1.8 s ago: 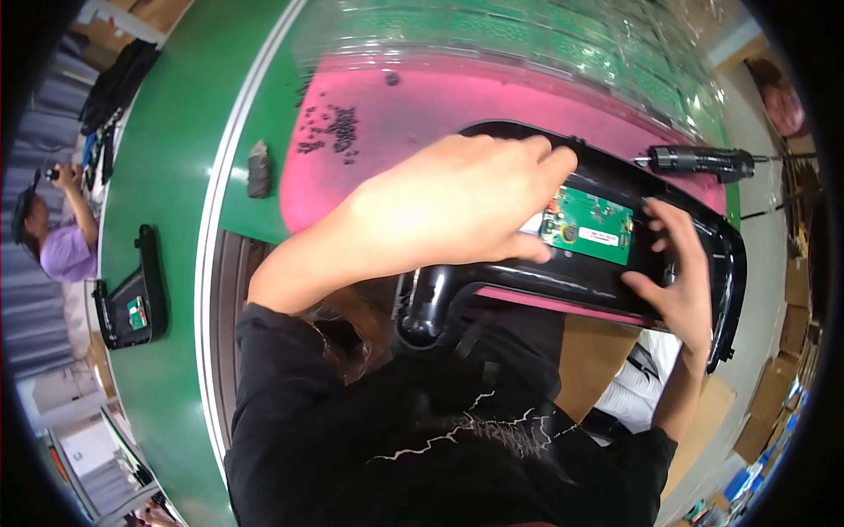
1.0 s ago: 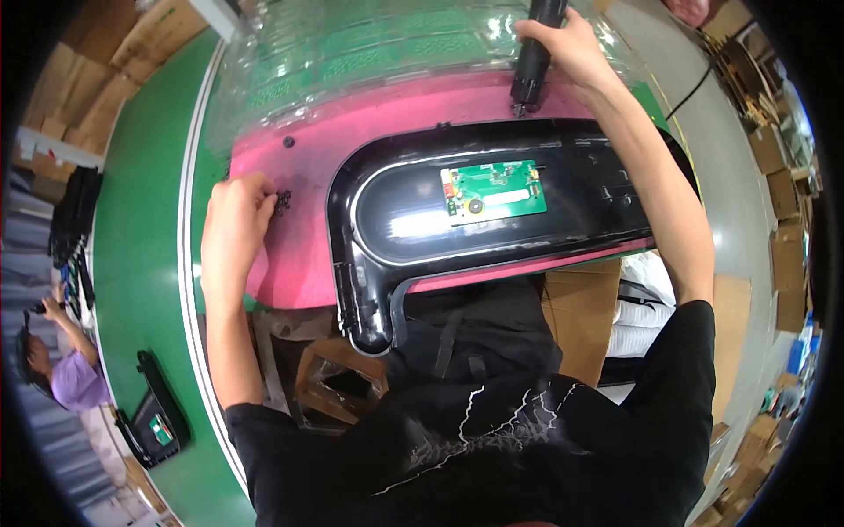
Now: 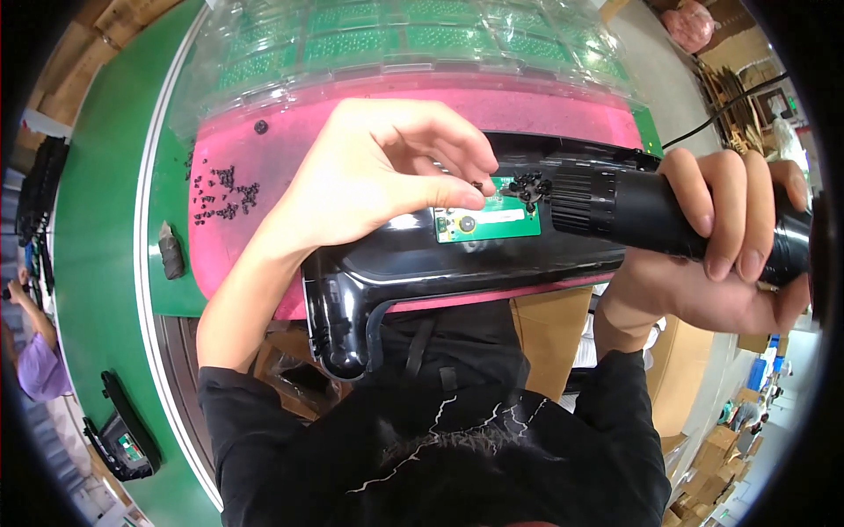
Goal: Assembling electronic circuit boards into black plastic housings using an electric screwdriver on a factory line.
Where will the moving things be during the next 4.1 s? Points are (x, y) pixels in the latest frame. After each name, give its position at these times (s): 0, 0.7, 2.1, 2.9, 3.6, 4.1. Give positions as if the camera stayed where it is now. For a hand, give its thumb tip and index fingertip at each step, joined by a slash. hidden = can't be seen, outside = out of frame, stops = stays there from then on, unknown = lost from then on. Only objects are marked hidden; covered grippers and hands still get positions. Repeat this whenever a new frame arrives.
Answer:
black electric screwdriver: (666, 217) (663, 226) (634, 145) (619, 181) (600, 151) (564, 131)
bunch of small black screws: (527, 188) (513, 177) (541, 170) (500, 187) (463, 164) (425, 184)
left hand: (471, 198)/(484, 167) (466, 187)/(481, 152) (471, 213)/(455, 192) (476, 210)/(464, 179) (462, 173)/(459, 149) (431, 137)/(443, 124)
right hand: (803, 299)/(793, 199) (780, 359)/(798, 238) (689, 143)/(627, 100) (749, 186)/(683, 105) (789, 192)/(712, 73) (612, 80)/(543, 64)

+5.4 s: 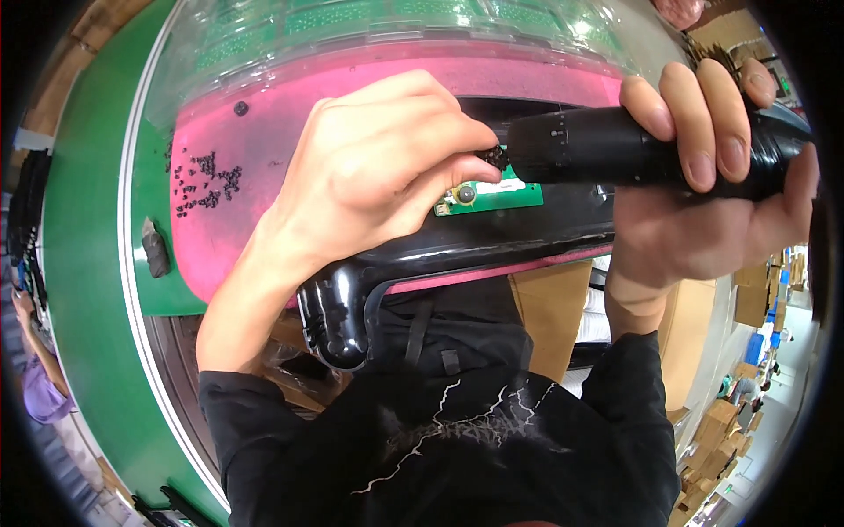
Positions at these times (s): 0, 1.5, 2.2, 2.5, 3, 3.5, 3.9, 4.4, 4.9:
black electric screwdriver: (646, 148) (640, 201) (603, 151) (601, 145) (638, 204) (688, 161) (664, 172) (635, 130) (604, 71)
black plastic housing: (485, 208) (485, 208) (485, 208) (485, 208) (485, 208) (485, 208) (485, 208) (485, 208) (505, 197)
bunch of small black screws: (496, 157) (487, 196) (416, 216) (400, 235) (490, 195) hidden hidden hidden hidden
left hand: (475, 175)/(478, 135) (458, 199)/(459, 186) (435, 123)/(429, 133) (433, 161)/(427, 151) (458, 195)/(464, 180) unknown

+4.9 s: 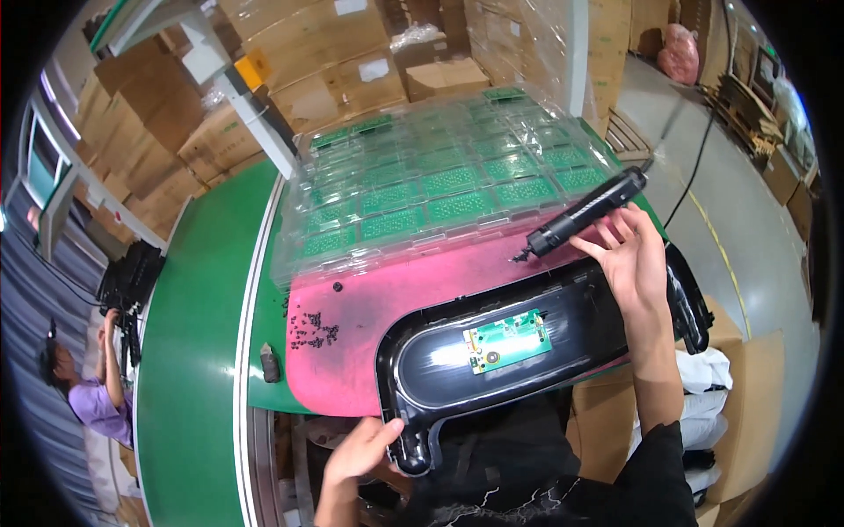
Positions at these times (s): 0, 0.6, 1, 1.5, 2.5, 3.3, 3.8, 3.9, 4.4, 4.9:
black electric screwdriver: (587, 213) (568, 219) stops
black plastic housing: (525, 345) (247, 174) hidden hidden (174, 443) stops
green circuit board: (508, 341) hidden hidden hidden (184, 451) stops
black plastic housing: hidden (667, 461) (658, 469) (674, 468) (507, 328) (509, 330) (506, 349) stops
green circuit board: hidden hidden hidden hidden hidden (516, 107) (483, 151) (466, 209) (498, 293) (511, 317)
left hand: (397, 419)/(411, 435) (200, 402)/(209, 382) (160, 374)/(167, 366) (251, 311)/(251, 304) (458, 304)/(447, 294) (468, 308)/(458, 297) (449, 255)/(413, 215) (448, 257)/(413, 198) (473, 321)/(482, 255) (464, 345)/(473, 286)
right hand: (627, 208)/(618, 200) (693, 371)/(712, 370) (639, 470)/(648, 483) (661, 481)/(656, 482) (540, 214)/(536, 196) (532, 105)/(521, 91) (541, 163)/(501, 129) (533, 222)/(491, 189) (552, 268)/(543, 246) (555, 330)/(566, 275)

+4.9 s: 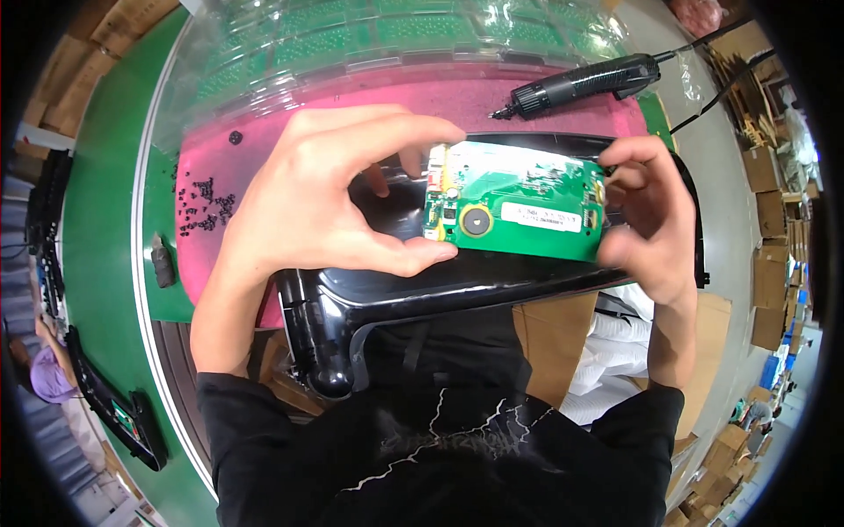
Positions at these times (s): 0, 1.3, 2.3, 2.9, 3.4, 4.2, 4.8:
black electric screwdriver: (583, 84) (583, 84) (592, 65) (639, 188) (634, 246) (645, 264) (659, 229)
green circuit board: (514, 202) (471, 225) stops
left hand: (428, 239)/(452, 138) (404, 266)/(408, 201) (448, 254)/(429, 166) (454, 258)/(473, 196) (444, 227)/(457, 220) (464, 235)/(454, 210) (454, 209)/(450, 193)
right hand: (584, 236)/(603, 154) (530, 255)/(537, 193) (622, 22)/(663, 22) unknown

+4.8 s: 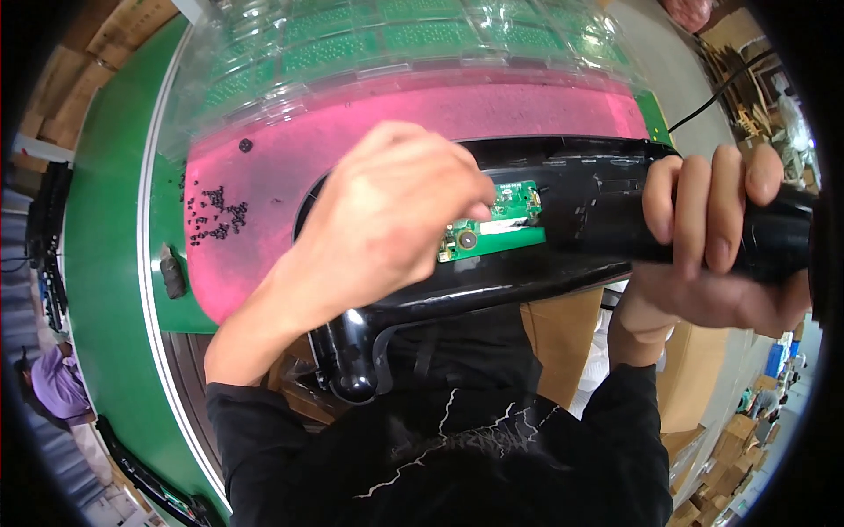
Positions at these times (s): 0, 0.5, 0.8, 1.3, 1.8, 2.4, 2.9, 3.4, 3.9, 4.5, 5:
black electric screwdriver: (673, 224) (665, 162) (635, 140) (634, 178) (631, 237) (598, 166) (550, 125) (607, 189) (608, 221) (585, 208) (624, 242)
left hand: (473, 208)/(470, 193) (468, 222)/(464, 208) (461, 227)/(446, 217) (472, 220)/(455, 210) (472, 216)/(480, 197) (445, 141)/(447, 128) (433, 129)/(424, 122) (463, 188)/(453, 165) (478, 203)/(471, 189) (458, 167)/(469, 148) (459, 207)/(454, 191)
right hand: (810, 300)/(760, 185) (762, 164)/(655, 103) (723, 134)/(619, 96) (727, 210)/(636, 122) (786, 389)/(777, 229) (760, 227)/(584, 106) (606, 140)/(465, 97) (813, 293)/(702, 108) (794, 312)/(669, 157) (678, 384)/(508, 187) (755, 438)/(758, 210)

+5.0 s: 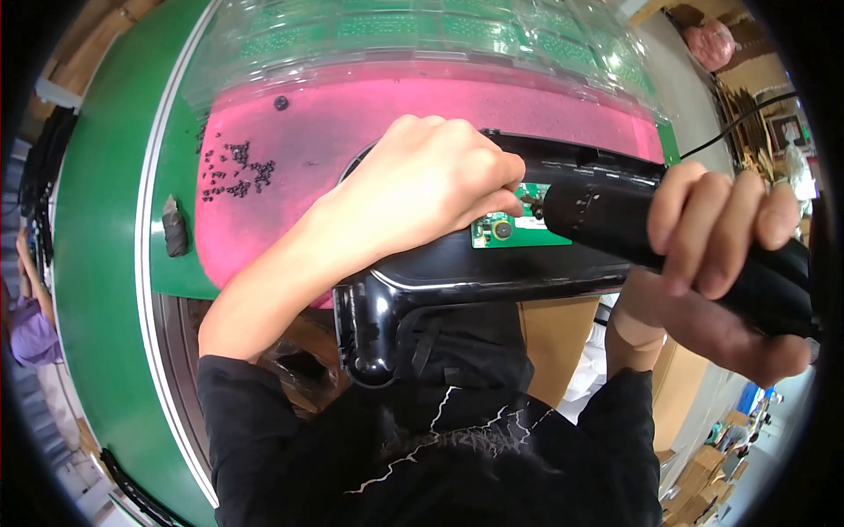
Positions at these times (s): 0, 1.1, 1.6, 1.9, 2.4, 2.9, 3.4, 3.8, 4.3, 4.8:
black electric screwdriver: (673, 244) (696, 215) (692, 221) (692, 214) (674, 164) (629, 108) stops
black plastic housing: (517, 235) (517, 235) (517, 235) (517, 235) (517, 235) (543, 220) (508, 57) (25, 236) (71, 234) (60, 277)
green circuit board: (521, 217) (521, 217) (521, 217) (521, 217) (521, 217) (478, 204) (299, 186) (20, 247) (39, 264) (64, 282)
black plastic housing: hidden hidden hidden hidden hidden hidden (598, 318) (593, 319) (612, 320) (635, 337)
left hand: (496, 199)/(494, 182) (441, 82)/(452, 60) (509, 169)/(534, 56) (530, 207)/(572, 88) (501, 144)/(547, 123) (411, 148)/(410, 122) (167, 197)/(175, 199) (34, 347)/(39, 309) (60, 285)/(70, 270) (88, 120)/(104, 88)
right hand: (763, 414)/(774, 230) (778, 258)/(693, 165) (754, 309)/(679, 187) (754, 297)/(680, 198) (741, 132)/(688, 113) (741, 277)/(749, 281) (592, 345)/(608, 353) (607, 328)/(615, 324) (613, 329)/(623, 313) (671, 366)/(682, 342)

